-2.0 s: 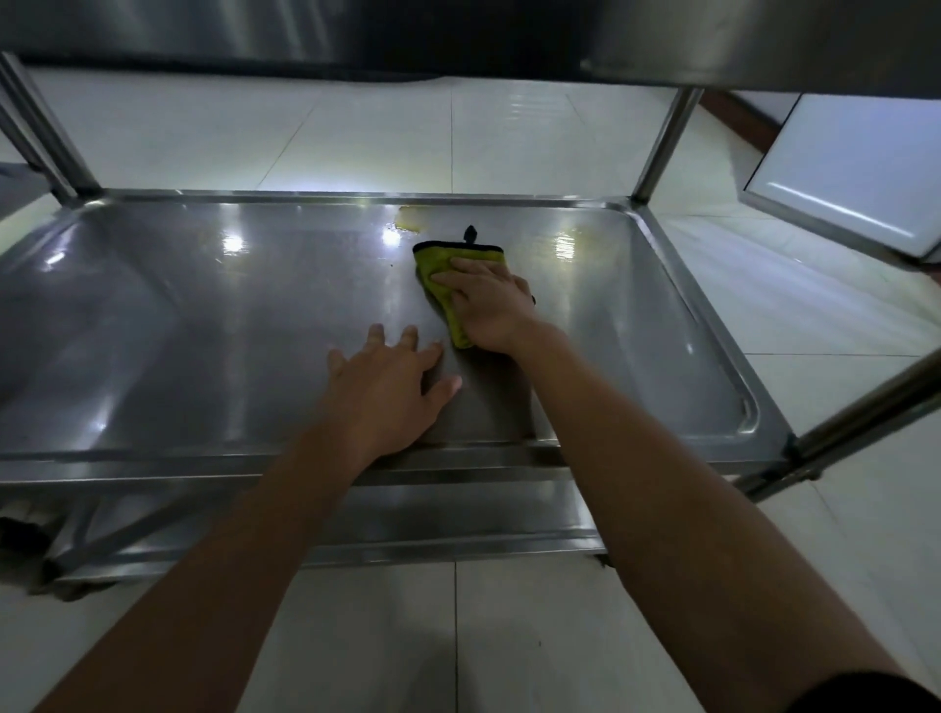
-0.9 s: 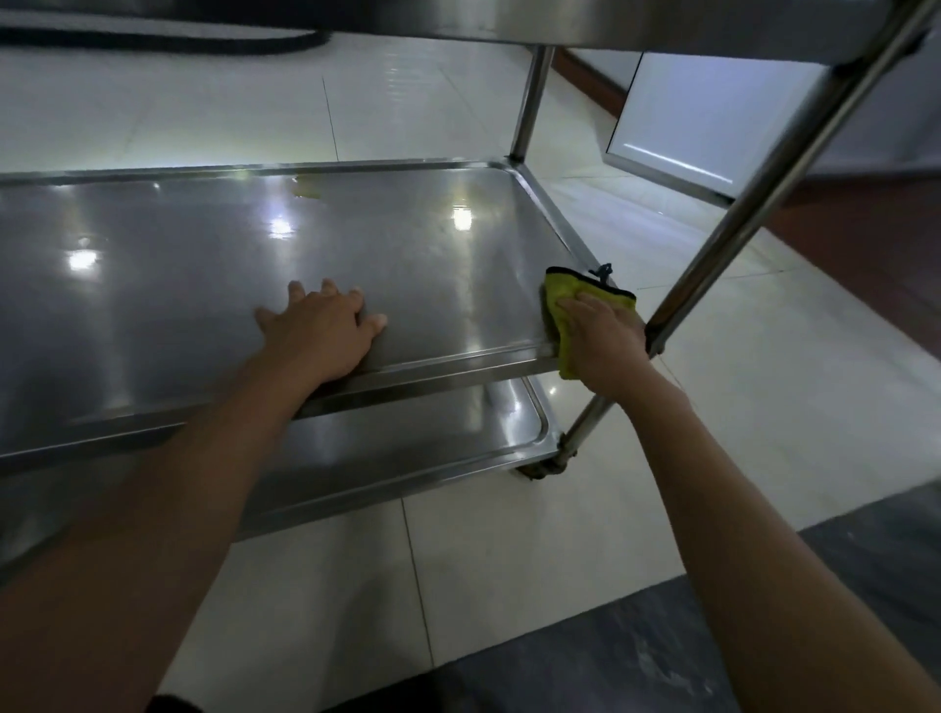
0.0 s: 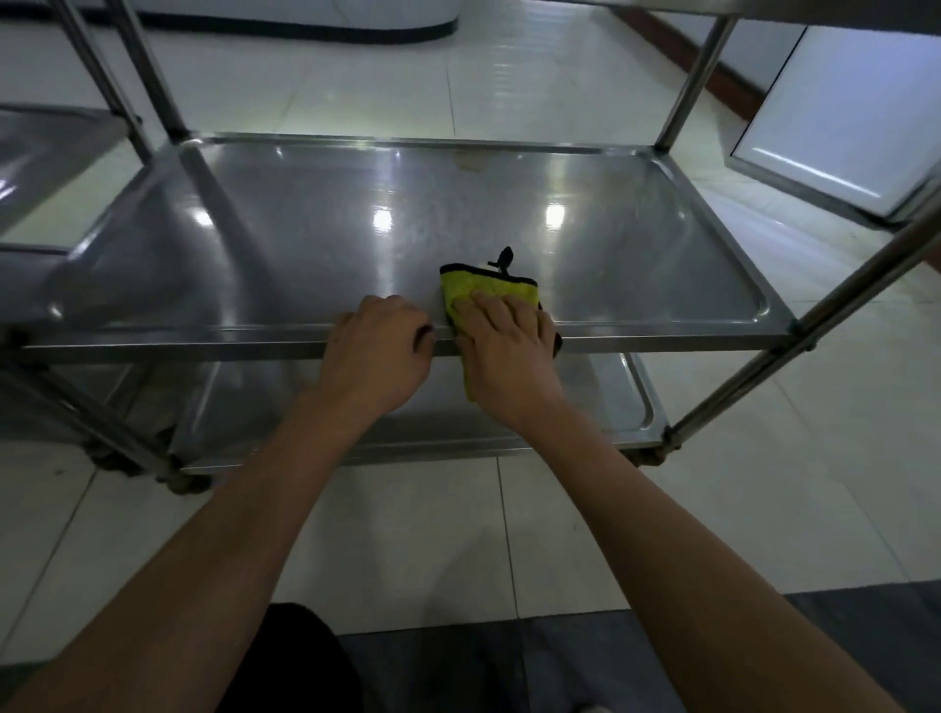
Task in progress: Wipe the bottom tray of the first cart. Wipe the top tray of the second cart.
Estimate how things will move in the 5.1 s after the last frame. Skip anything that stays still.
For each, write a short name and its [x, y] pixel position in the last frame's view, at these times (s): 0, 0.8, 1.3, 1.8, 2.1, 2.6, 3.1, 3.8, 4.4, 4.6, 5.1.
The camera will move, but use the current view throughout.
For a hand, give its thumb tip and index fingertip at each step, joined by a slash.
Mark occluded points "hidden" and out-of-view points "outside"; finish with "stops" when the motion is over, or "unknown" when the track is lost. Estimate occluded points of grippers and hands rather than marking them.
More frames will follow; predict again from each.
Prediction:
yellow-green cloth with black trim: [490, 307] [422, 336] [501, 272] hidden hidden hidden hidden outside outside outside outside
left hand: [425, 330]/[415, 347] [334, 367]/[347, 349] [292, 240]/[323, 216] unknown
right hand: [468, 348]/[466, 304] [458, 377]/[415, 330] [582, 347]/[504, 234] unknown

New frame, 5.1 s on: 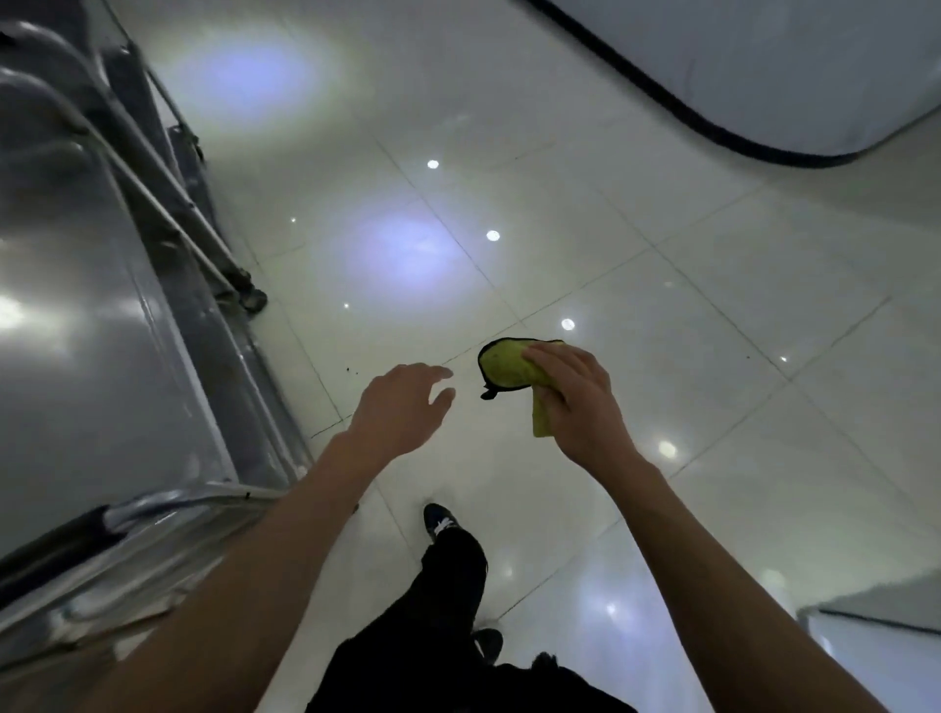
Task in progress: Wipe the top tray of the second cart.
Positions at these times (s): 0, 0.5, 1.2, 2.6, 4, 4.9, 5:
yellow-green cloth with black trim: [520, 368] [432, 239] [310, 228] [251, 399] [236, 455] [246, 484] [239, 468]
left hand: [449, 387]/[448, 368] [387, 272]/[381, 265] [315, 289]/[300, 298] [285, 442]/[266, 455] [301, 461]/[295, 467] [287, 466]/[300, 468] [278, 456]/[286, 463]
right hand: [548, 384]/[535, 354] [470, 243]/[438, 222] [326, 214]/[305, 217] [253, 390]/[231, 396] [244, 453]/[226, 467] [250, 476]/[238, 493] [246, 461]/[231, 478]

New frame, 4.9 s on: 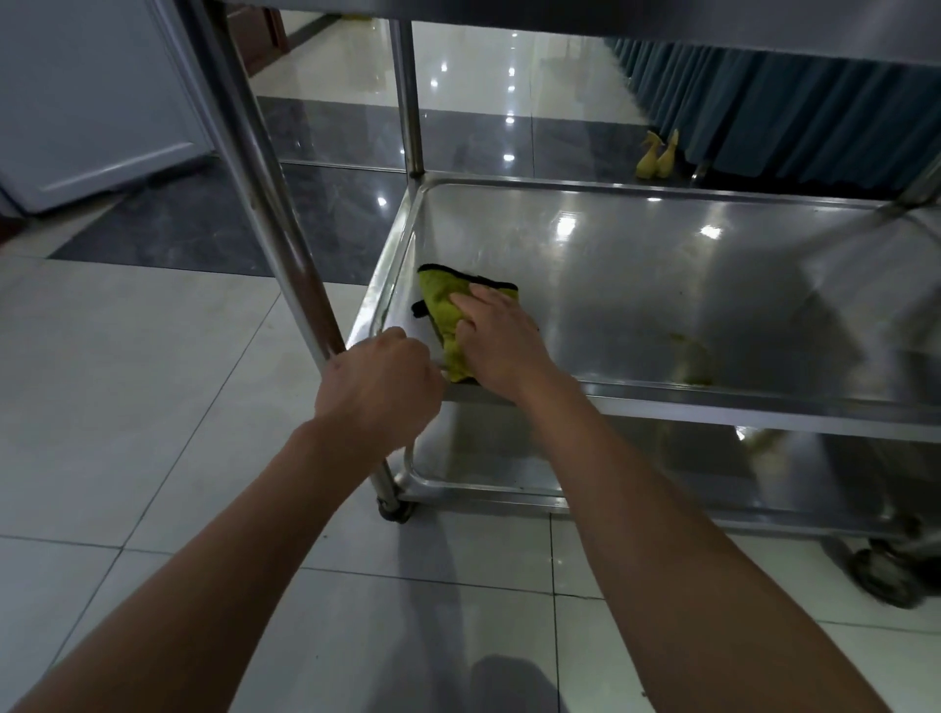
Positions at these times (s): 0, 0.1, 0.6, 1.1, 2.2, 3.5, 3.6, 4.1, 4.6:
yellow-green cloth with black trim: [459, 312] [493, 314] [707, 334] [686, 324] [448, 277] [614, 285] [572, 280] [408, 260] [382, 309]
left hand: [431, 355]/[417, 381] [460, 350]/[442, 362] [578, 368]/[567, 374] [500, 350]/[488, 357] [461, 349]/[434, 368] [457, 347]/[441, 360] [435, 351]/[423, 368] [393, 393]/[391, 383] [395, 422]/[381, 383]
right hand: [465, 317]/[455, 302] [495, 321]/[485, 302] [720, 351]/[701, 319] [689, 336]/[668, 310] [451, 285]/[427, 271] [614, 296]/[588, 275] [572, 292]/[547, 273] [405, 268]/[385, 262] [393, 312]/[363, 311]

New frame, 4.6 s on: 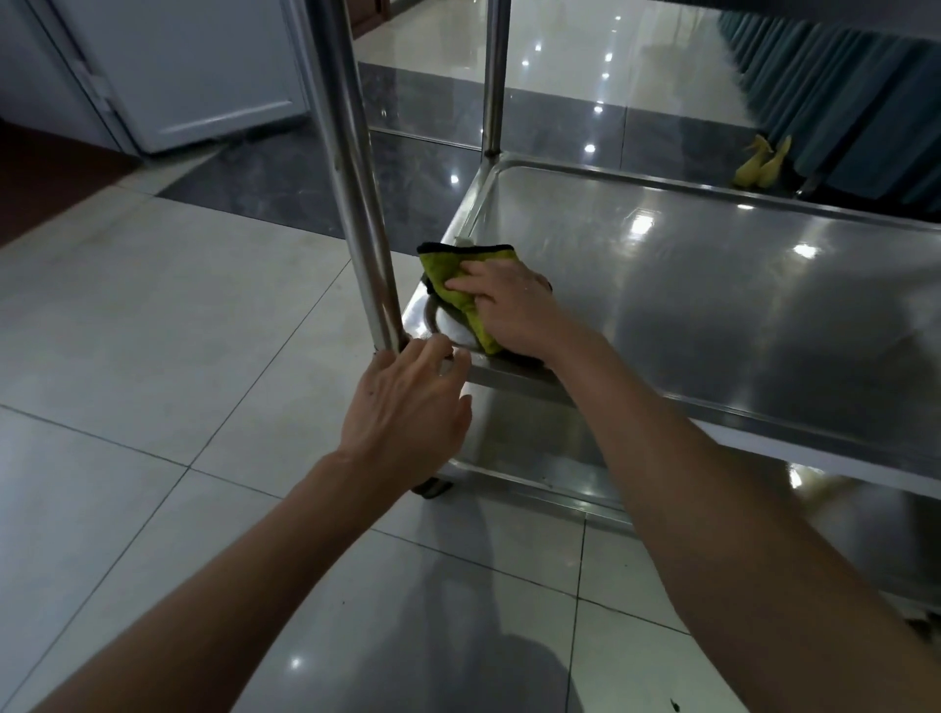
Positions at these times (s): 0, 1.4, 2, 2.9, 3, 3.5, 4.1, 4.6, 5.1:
yellow-green cloth with black trim: [465, 285] [448, 268] [604, 339] [822, 382] [854, 389] outside outside [822, 329] outside
left hand: [465, 398]/[456, 358] [459, 389]/[461, 367] [513, 389]/[495, 371] [812, 394]/[786, 394] [839, 394]/[810, 392] outside [851, 397]/[832, 390] [856, 399]/[821, 396] [887, 384]/[874, 379]
right hand: [476, 289]/[445, 284] [457, 267]/[426, 260] [615, 355]/[587, 332] [838, 400]/[802, 369] [874, 408]/[835, 374] outside outside [834, 338]/[795, 312] outside

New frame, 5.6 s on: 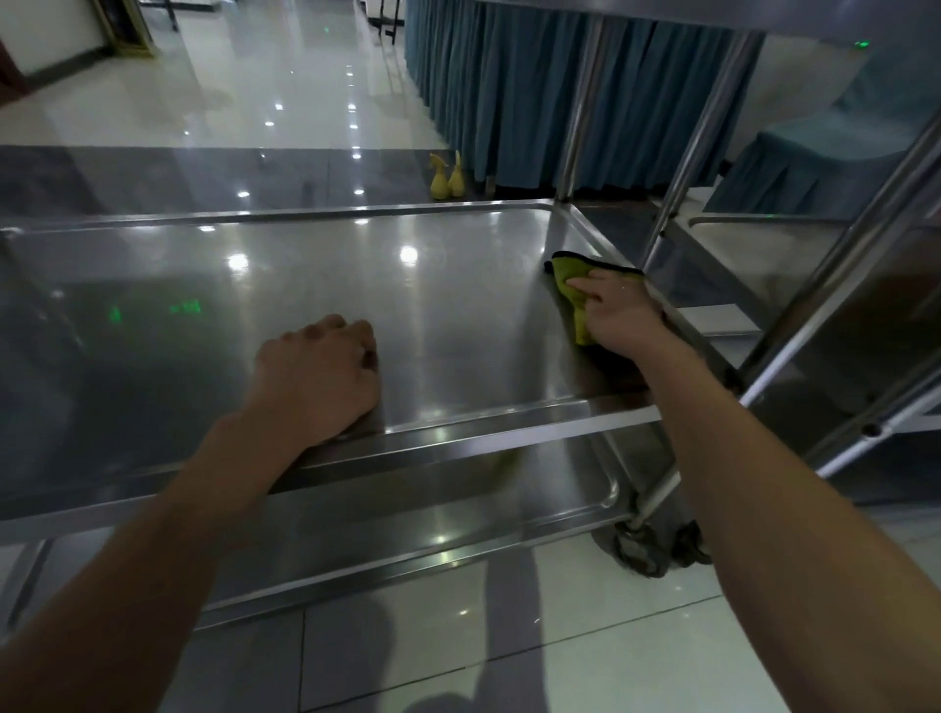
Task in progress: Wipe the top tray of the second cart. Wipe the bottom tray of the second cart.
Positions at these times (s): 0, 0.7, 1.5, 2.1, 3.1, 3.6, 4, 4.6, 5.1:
yellow-green cloth with black trim: [588, 290] [336, 296] [614, 279] [674, 359] [443, 479] [286, 693] outside [226, 674] [190, 668]
left hand: [362, 365]/[370, 352] [358, 371]/[357, 359] [524, 376]/[495, 383] [533, 394]/[484, 395] [315, 534]/[352, 509] [223, 659]/[259, 607] outside [178, 679]/[168, 665] [151, 645]/[140, 633]
right hand: [589, 300]/[568, 281] [356, 299]/[321, 296] [618, 288]/[598, 272] [675, 385]/[656, 363] [468, 564]/[430, 486] outside/[279, 669] outside [273, 712]/[297, 616] [281, 686]/[259, 668]

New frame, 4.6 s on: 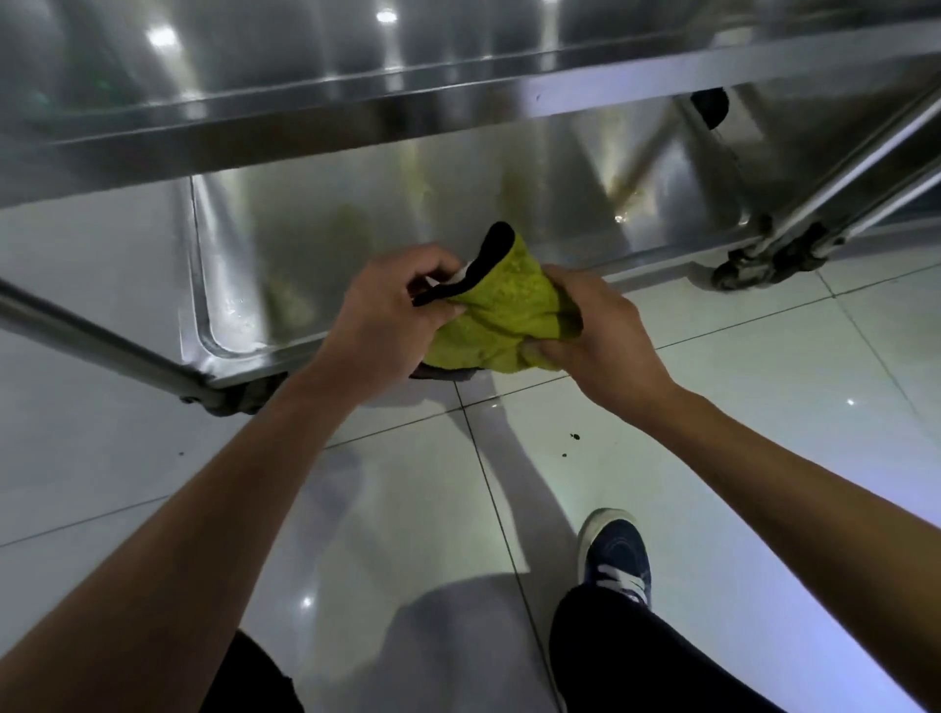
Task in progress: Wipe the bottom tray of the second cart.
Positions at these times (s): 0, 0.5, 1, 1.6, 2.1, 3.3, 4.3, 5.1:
yellow-green cloth with black trim: [496, 309] [451, 314] [441, 333] [450, 335] [450, 333] [416, 329] [467, 333] [428, 361]
left hand: [463, 307]/[467, 284] [409, 297]/[399, 285] [397, 306]/[422, 289] [421, 316]/[434, 283] [405, 314]/[421, 297] [369, 268]/[409, 254] [385, 379]/[409, 341] [396, 367]/[378, 350]
right hand: [529, 345]/[538, 267] [529, 328]/[517, 308] [509, 347]/[496, 320] [492, 293]/[482, 282] [511, 296]/[502, 274] [424, 398]/[449, 349] [509, 290]/[476, 271] [490, 311]/[470, 301]

